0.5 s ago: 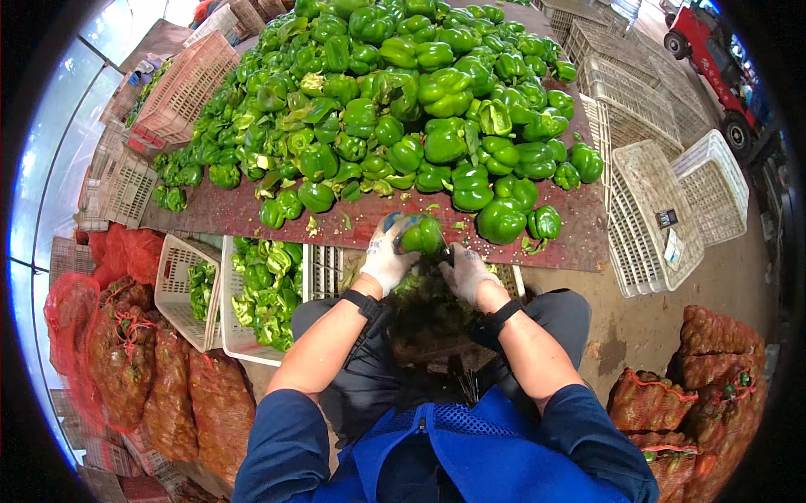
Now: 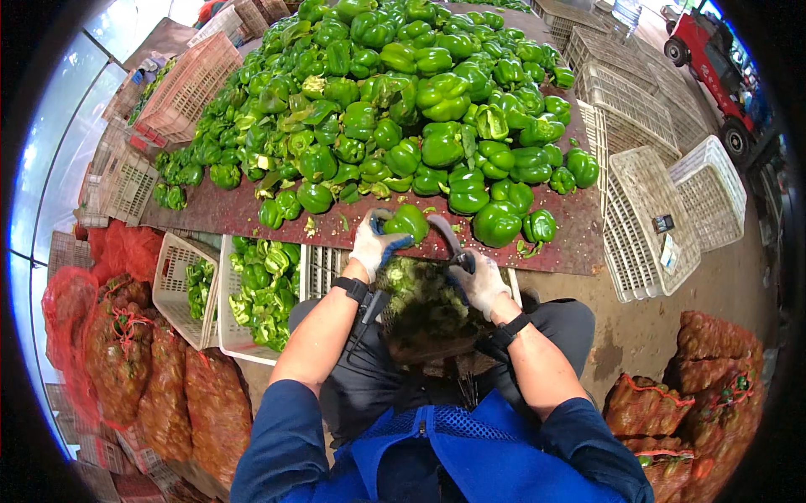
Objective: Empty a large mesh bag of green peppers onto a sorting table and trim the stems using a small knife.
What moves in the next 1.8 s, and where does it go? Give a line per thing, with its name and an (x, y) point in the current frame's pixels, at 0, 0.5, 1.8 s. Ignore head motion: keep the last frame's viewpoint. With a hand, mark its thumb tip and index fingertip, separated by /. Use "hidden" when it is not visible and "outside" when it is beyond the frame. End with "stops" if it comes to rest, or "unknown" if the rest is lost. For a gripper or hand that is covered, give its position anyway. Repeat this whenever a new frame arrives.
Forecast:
green bell pepper: (405, 225) (424, 238) (421, 237)
small curved knife: (452, 241) (445, 224) (457, 207)
left hand: (409, 239)/(395, 218) (422, 260)/(415, 220) (418, 236)/(420, 222)
right hand: (451, 272)/(459, 259) (430, 263)/(436, 234) (436, 250)/(440, 228)

